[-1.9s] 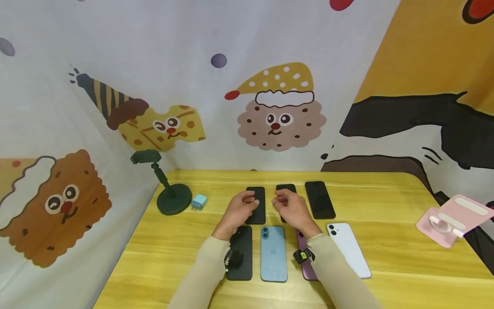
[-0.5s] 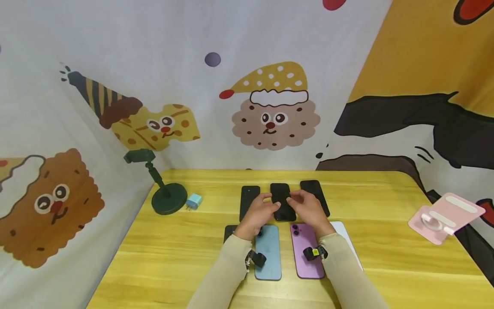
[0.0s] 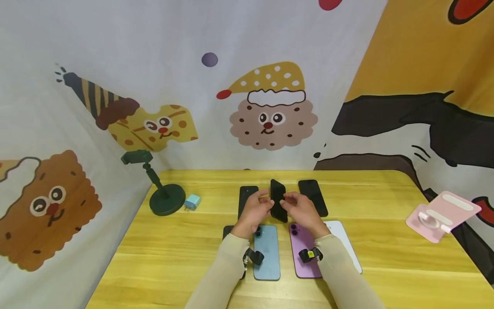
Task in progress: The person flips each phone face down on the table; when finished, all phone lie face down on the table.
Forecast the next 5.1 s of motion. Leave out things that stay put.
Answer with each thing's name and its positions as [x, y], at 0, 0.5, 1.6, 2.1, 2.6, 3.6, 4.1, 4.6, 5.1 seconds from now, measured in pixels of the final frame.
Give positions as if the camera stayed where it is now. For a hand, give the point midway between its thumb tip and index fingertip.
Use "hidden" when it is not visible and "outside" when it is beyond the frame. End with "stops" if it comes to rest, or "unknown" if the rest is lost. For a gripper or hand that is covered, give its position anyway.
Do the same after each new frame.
left hand: [273, 197] [279, 197] [277, 200] [277, 201] [275, 199] [273, 200] [274, 199] [276, 198] [290, 194]
right hand: [284, 199] [282, 197] [289, 194] [291, 193] [292, 197] [290, 202] [290, 202] [296, 198] [308, 193]

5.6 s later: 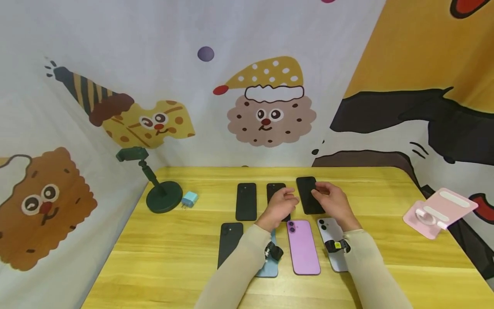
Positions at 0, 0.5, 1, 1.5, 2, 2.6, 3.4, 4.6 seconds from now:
left hand: [300, 195] [305, 196] [301, 195] [306, 196] [316, 195] [315, 197] [307, 195] [305, 197]

